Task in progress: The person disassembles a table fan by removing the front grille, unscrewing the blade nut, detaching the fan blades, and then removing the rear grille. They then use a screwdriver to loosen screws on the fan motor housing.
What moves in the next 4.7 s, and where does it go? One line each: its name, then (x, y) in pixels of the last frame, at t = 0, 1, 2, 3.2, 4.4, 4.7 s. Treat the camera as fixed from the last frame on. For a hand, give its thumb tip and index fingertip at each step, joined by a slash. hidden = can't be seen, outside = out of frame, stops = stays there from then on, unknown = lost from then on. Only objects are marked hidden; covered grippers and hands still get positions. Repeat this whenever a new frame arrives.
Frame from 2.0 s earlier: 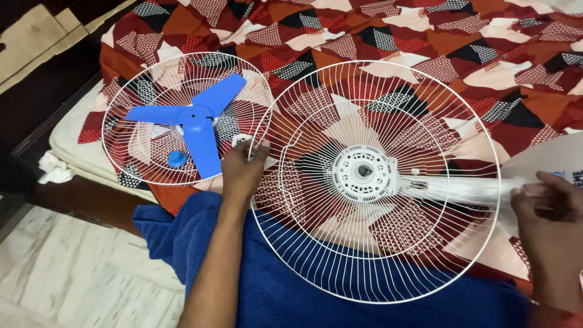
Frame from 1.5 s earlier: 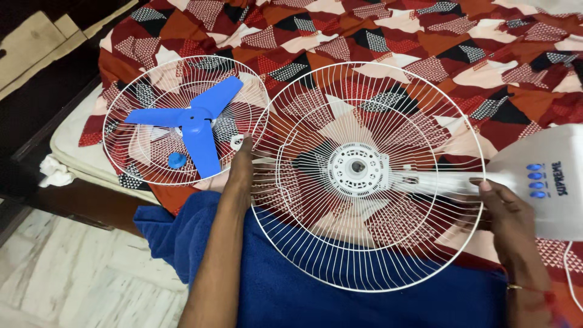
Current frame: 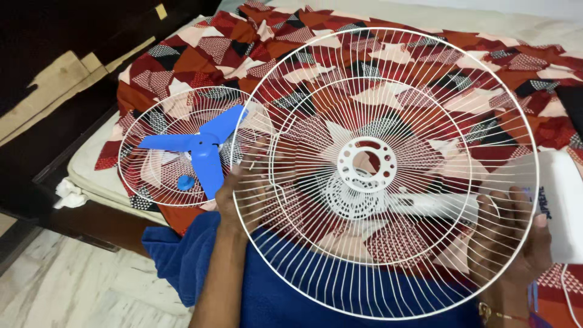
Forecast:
white wire rear fan grille: (375, 169) (194, 99) (196, 133) (206, 140) stops
white table fan body with motor and base: (460, 206) (455, 215) (447, 206) (457, 207) (468, 205) (470, 206)
left hand: (237, 162)/(264, 143) (112, 187)/(125, 154) (171, 174)/(171, 170) (284, 177)/(262, 162) (381, 216)/(352, 165) (382, 214)/(351, 164)
right hand: (545, 219)/(511, 196) (415, 220)/(445, 201) (410, 214)/(436, 201) (406, 216)/(428, 200) (556, 301)/(560, 299) (535, 295)/(549, 301)

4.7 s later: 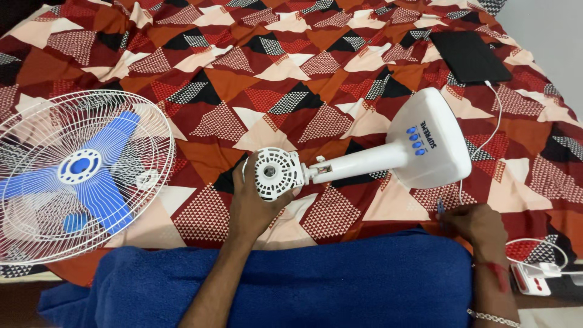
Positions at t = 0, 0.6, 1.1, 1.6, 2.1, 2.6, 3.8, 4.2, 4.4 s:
white table fan body with motor and base: (372, 160) (372, 159) (367, 161) (360, 164) (367, 159) (367, 161) (359, 159) stops
small blue screwdriver: (441, 210) (441, 213) (480, 188) (375, 170) (329, 158) (321, 166) (319, 168) (293, 179) (291, 172)
left hand: (297, 194)/(254, 152) (297, 193)/(253, 152) (294, 197)/(250, 156) (297, 196)/(253, 155) (293, 210)/(242, 154) (286, 210)/(253, 155) (295, 193)/(261, 149) (296, 196)/(268, 155) (294, 199)/(268, 153)
right hand: (438, 217)/(448, 218) (447, 218)/(454, 216) (483, 191)/(482, 197) (374, 172)/(378, 181) (332, 158)/(325, 162) (327, 166)/(323, 167) (319, 170)/(319, 160) (309, 193)/(291, 176) (308, 196)/(288, 176)

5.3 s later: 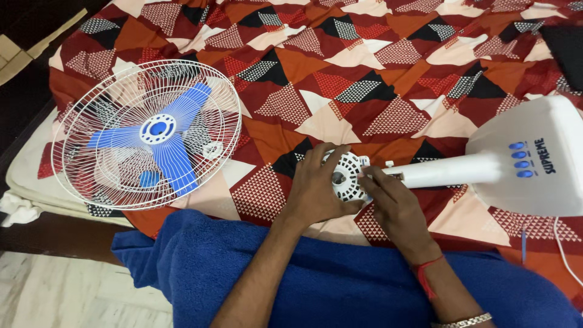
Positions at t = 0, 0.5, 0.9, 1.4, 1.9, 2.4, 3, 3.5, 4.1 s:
small blue screwdriver: (367, 176) (366, 177) (368, 177) (370, 177) (372, 177) (375, 170) (383, 168) stops
right hand: (379, 202)/(362, 177) (378, 203)/(359, 180) (381, 187)/(371, 173) (380, 188)/(370, 174) (381, 199)/(366, 180) (378, 170)/(377, 163) (394, 163)/(388, 156) stops

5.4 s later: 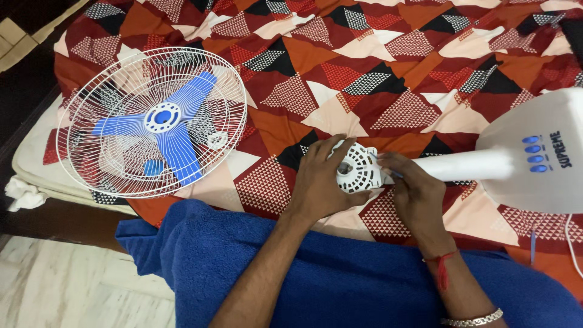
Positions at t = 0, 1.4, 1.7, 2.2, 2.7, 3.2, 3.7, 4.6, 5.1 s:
small blue screwdriver: (394, 173) (402, 173) (396, 176) (390, 176) (387, 178) (391, 176) (388, 181) (380, 189) (378, 204)
right hand: (396, 175)/(384, 159) (401, 170)/(395, 158) (389, 178)/(389, 161) (396, 175)/(392, 167) (388, 175)/(391, 167) (404, 165)/(393, 162) (392, 178)/(397, 170) (389, 190)/(385, 182) (382, 210)/(378, 200)

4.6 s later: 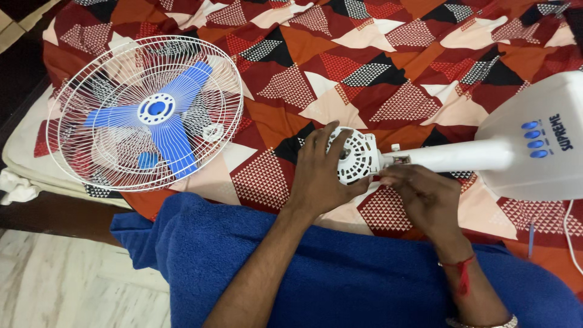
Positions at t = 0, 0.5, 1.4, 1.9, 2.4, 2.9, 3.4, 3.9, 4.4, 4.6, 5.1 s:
small blue screwdriver: (380, 179) (378, 193) (378, 167) (380, 172) (377, 180) (374, 183) (375, 184) (375, 186) (374, 189) stops
left hand: (366, 185)/(347, 131) (372, 181)/(344, 129) (373, 173)/(341, 126) (373, 174)/(341, 128) (370, 181)/(343, 132) stops
right hand: (389, 179)/(385, 171) (382, 199)/(378, 188) (379, 181)/(383, 175) (380, 178)/(374, 175) (374, 177)/(373, 173) (372, 179)/(371, 178) (374, 176)/(372, 177) (375, 175)/(372, 178) (372, 178)/(370, 179) (371, 178)/(369, 182) (370, 178)/(368, 187)

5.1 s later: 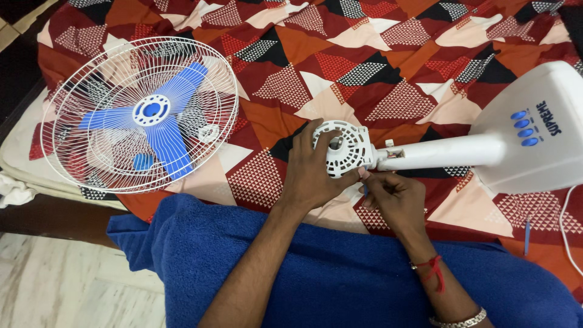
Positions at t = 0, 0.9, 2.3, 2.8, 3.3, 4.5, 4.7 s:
small blue screwdriver: (366, 187) (366, 187) (367, 187) (380, 193) (373, 187) (373, 200) (373, 200)
right hand: (362, 173)/(361, 182) (363, 173)/(361, 182) (365, 174)/(362, 181) (375, 172)/(370, 179) (369, 171)/(365, 182) (371, 181)/(368, 184) (370, 182)/(366, 184)

